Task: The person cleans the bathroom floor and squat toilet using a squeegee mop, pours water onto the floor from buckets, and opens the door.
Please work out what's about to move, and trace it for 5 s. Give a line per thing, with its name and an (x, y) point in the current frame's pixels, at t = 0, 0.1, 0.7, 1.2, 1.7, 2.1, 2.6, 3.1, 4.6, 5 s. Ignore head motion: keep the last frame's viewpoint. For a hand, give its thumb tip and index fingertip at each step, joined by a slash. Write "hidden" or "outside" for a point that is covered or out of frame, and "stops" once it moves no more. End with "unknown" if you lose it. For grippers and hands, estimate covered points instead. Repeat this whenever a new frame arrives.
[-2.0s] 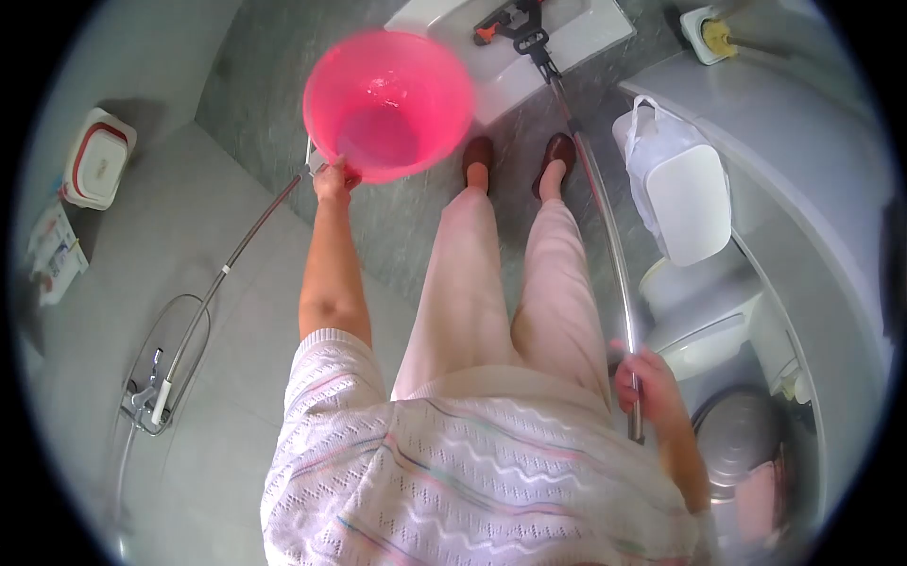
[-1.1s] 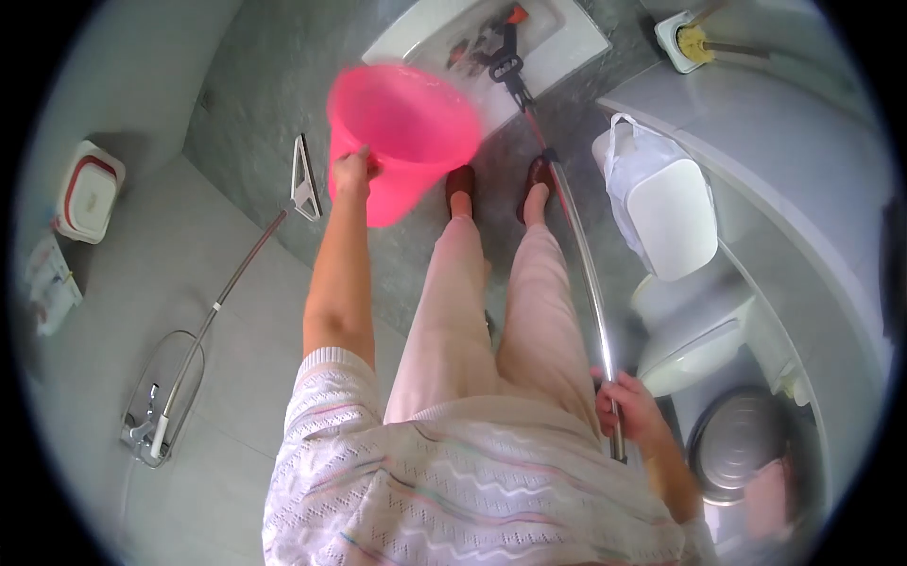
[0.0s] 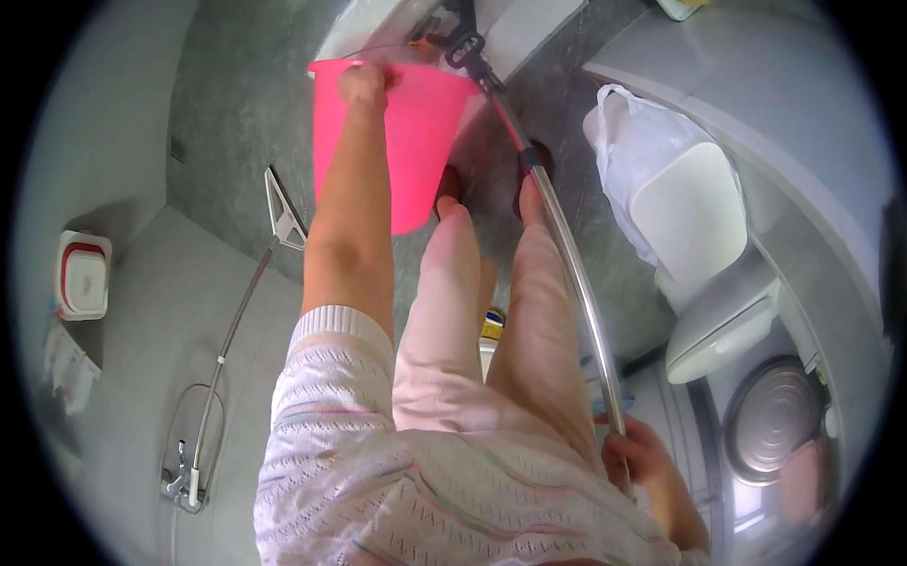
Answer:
pink plastic bucket: (398, 139) (397, 136) (376, 140) (331, 218) (331, 265) (312, 255) (312, 255) (312, 255) (312, 255) (327, 244)
sponge mop with metal handle and black-orange head: (540, 177) (542, 173) (540, 185) (485, 209) (470, 287) (574, 327) (571, 430) (514, 374) (515, 369) (431, 301)
left hand: (384, 59)/(383, 65) (381, 53)/(382, 59) (353, 111)/(352, 113) (320, 291)/(321, 289) (348, 306)/(342, 299) (393, 206)/(374, 185) (444, 64)/(437, 91) (504, 255)/(487, 241) (359, 281)/(347, 261) (365, 314)/(364, 308)
right hand: (610, 440)/(598, 422) (616, 439)/(604, 422) (606, 458)/(595, 436) (572, 458)/(562, 431) (559, 469)/(558, 452) (602, 559)/(606, 552) outside (556, 551)/(558, 543) outside/(590, 560) (640, 510)/(645, 479)

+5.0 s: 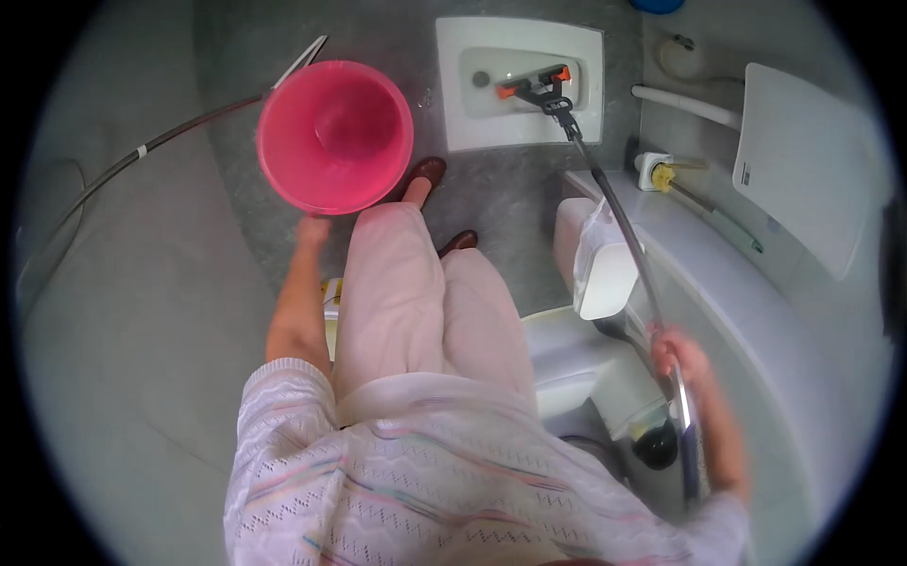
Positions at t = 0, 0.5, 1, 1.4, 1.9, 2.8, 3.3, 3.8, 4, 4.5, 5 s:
pink plastic bucket: (336, 137) (331, 140) (355, 94) (360, 118) (379, 129) (425, 149) (548, 239) (566, 443) (553, 462) (511, 483) (499, 487)
sponge mop with metal handle and black-orange head: (624, 219) (677, 182) (698, 205) (731, 256) (745, 314) (702, 363) stops
left hand: (325, 220)/(317, 215) (303, 200)/(304, 201) (317, 154)/(319, 159) (336, 130)/(333, 139) (321, 170)/(313, 172) (398, 162)/(389, 164) (548, 333)/(547, 327) (607, 519)/(610, 506) (594, 522)/(596, 511) (539, 498)/(540, 495) (528, 477)/(527, 467)
right hand: (661, 341)/(655, 331) (757, 282)/(756, 267) (744, 288)/(754, 260) (741, 304)/(751, 276) (744, 318)/(740, 316) (604, 363)/(608, 347) (506, 438)/(510, 428) (499, 497)/(497, 478) (491, 499)/(493, 486) (471, 512)/(474, 506) (488, 516)/(493, 511)

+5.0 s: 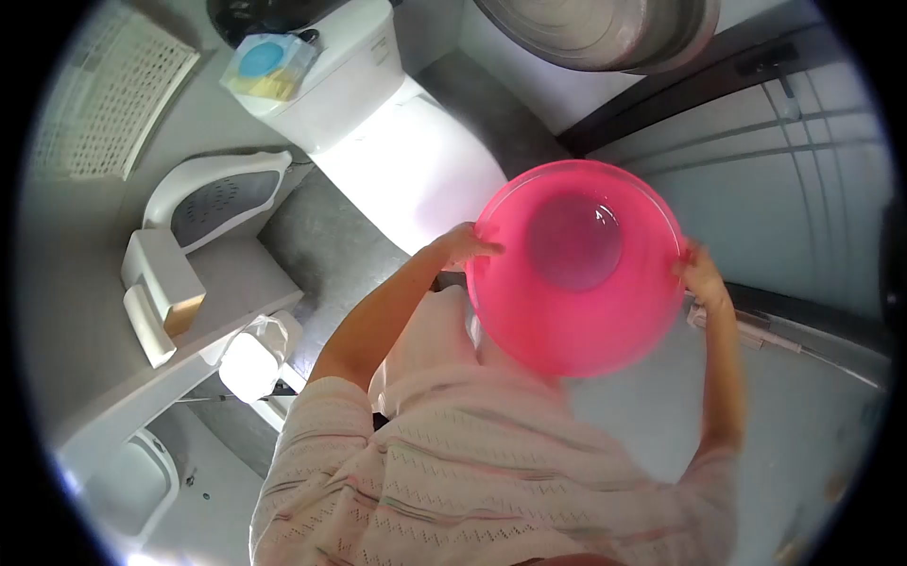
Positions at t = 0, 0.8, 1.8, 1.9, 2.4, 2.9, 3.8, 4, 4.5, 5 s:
pink plastic bucket: (577, 267) (574, 146) (470, 82) (468, 82) (476, 82) (473, 86) (534, 136) (546, 146) (580, 201) (570, 161)
left hand: (502, 251)/(501, 236) (570, 189)/(569, 197) (435, 148)/(424, 134) (435, 148)/(424, 134) (433, 146)/(423, 134) (433, 146)/(424, 133) (434, 148)/(423, 134) (435, 146)/(425, 133) (436, 147)/(425, 133) (430, 144)/(418, 138)
right hand: (669, 262)/(663, 242) (605, 194)/(602, 196) (498, 87)/(500, 87) (492, 83)/(493, 83) (493, 73)/(493, 72) (493, 93)/(491, 92) (513, 105)/(500, 93) (526, 115)/(516, 104) (585, 153)/(582, 147) (500, 85)/(498, 80)

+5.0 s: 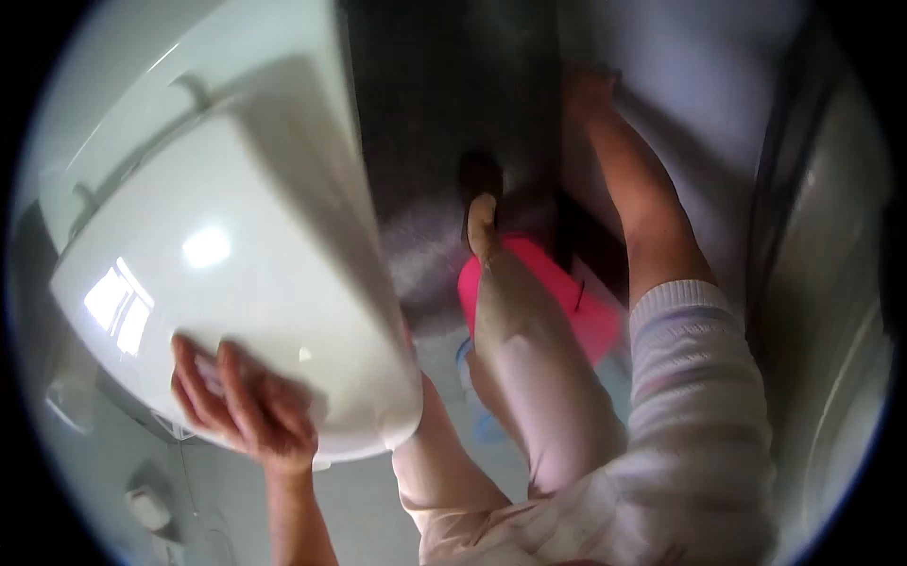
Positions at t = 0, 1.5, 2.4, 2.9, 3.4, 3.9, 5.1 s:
pink plastic bucket: (556, 294) (556, 294) (556, 294) (556, 294) (556, 294) (543, 345) (569, 32)
left hand: (260, 386)/(223, 339) (266, 399)/(215, 358) (264, 345)/(221, 299) (262, 402)/(228, 357) (286, 395)/(255, 367) (281, 392)/(249, 367) (283, 394)/(236, 357)
right hand: (566, 85)/(570, 70) (555, 65)/(557, 54) (556, 28)/(559, 20) (529, 163)/(532, 155) (513, 407)/(494, 416) (494, 388)/(494, 382) (593, 101)/(594, 95)

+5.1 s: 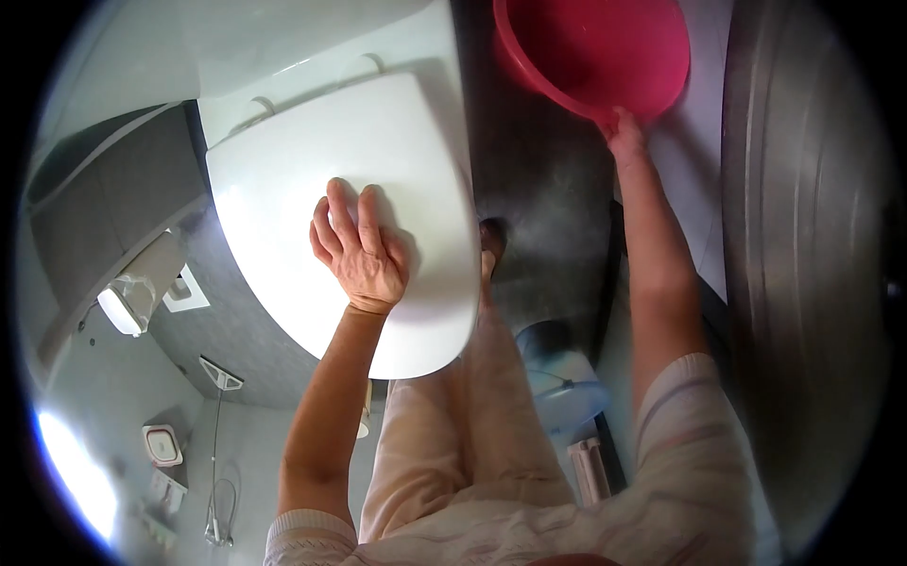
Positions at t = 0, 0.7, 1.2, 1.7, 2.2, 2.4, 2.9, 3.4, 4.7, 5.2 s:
pink plastic bucket: (592, 51) hidden hidden (575, 120) (575, 120) (575, 120) (575, 120) (575, 120) hidden hidden
white bucket with yellow and blue label: (366, 410) (366, 410) (366, 410) (366, 410) (366, 410) (366, 410) (347, 399) (336, 408) (181, 407) (150, 381)
right hand: (615, 101)/(617, 98) (558, 349)/(554, 344) unknown

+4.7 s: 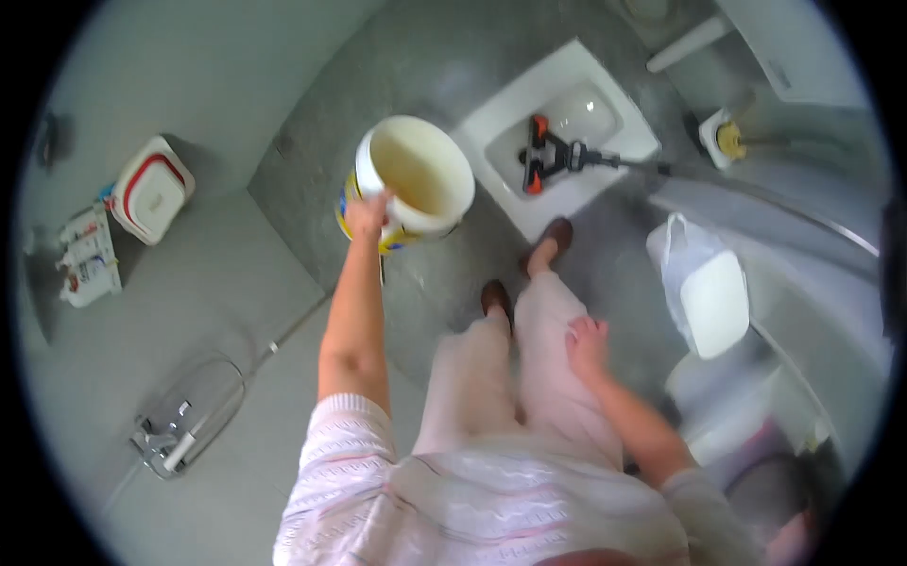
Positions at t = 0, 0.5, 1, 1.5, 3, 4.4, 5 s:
white bucket with yellow and blue label: (408, 183) (418, 65) outside outside (388, 7) (458, 53) (381, 86)
left hand: (394, 195)/(385, 212) (378, 103)/(380, 110) (369, 22)/(372, 28) (353, 0)/(358, 7) (371, 12)/(365, 21) (497, 79)/(479, 64) (336, 101)/(350, 103)
right hand: (569, 339)/(571, 328) (586, 256)/(588, 248) outside outside (432, 42)/(435, 36) (522, 300)/(523, 283) (505, 287)/(504, 273)

